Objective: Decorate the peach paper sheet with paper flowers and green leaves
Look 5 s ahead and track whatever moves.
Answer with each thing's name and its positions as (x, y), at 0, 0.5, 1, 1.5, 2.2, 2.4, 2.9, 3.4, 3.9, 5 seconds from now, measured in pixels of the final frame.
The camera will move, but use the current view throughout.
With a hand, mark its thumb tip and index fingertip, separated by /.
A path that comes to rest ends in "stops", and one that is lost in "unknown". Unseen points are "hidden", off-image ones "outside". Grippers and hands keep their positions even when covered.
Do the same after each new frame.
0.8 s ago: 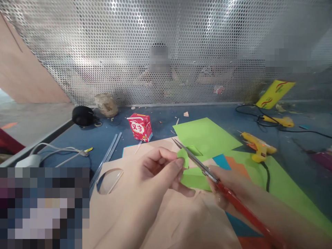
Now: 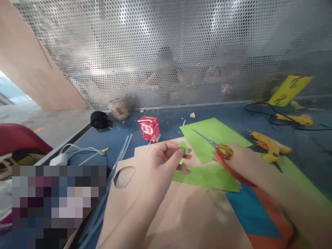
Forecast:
green paper strip: (206, 177) (206, 177) (206, 177) (211, 175) (201, 138) (201, 139) (202, 143) (201, 145) (197, 143) (197, 143)
small green paper leaf: (183, 148) (186, 152) (195, 156) (213, 152) hidden hidden hidden hidden hidden hidden
green paper scrap: hidden hidden hidden hidden (175, 171) (174, 177) (186, 128) hidden hidden hidden
peach paper flower: hidden hidden hidden hidden (209, 176) (209, 176) (209, 176) (210, 174) (208, 165) (204, 168)
left hand: (184, 147)/(181, 152) (192, 154)/(189, 154) (195, 155)/(186, 148) (191, 179)/(193, 158) (179, 163)/(173, 152) (174, 171)/(176, 171) (188, 126)/(185, 124) (206, 178)/(195, 171) (204, 163)/(196, 167) (201, 161)/(194, 155)
right hand: (213, 156)/(222, 157) (203, 148)/(199, 143) (196, 160)/(196, 156) (209, 150)/(210, 152) (213, 141)/(211, 143) (210, 143)/(209, 144) (208, 145)/(206, 146) (206, 149)/(207, 148) (204, 151)/(206, 148) (205, 161)/(205, 156)

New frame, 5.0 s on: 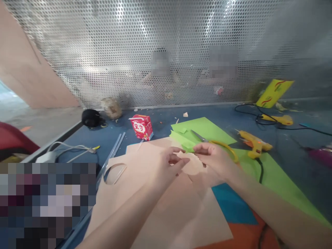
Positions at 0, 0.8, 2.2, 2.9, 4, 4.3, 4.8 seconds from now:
left hand: (188, 158)/(183, 152) (186, 158)/(187, 163) (190, 157)/(184, 165) (189, 153)/(183, 163) (194, 160)/(187, 168) (190, 157)/(185, 165) (189, 155)/(182, 167)
right hand: (192, 157)/(193, 152) (188, 160)/(193, 159) (192, 148)/(194, 149) (191, 148)/(188, 146) (190, 152)/(189, 153) (190, 151)/(191, 151) (193, 146)/(189, 149)

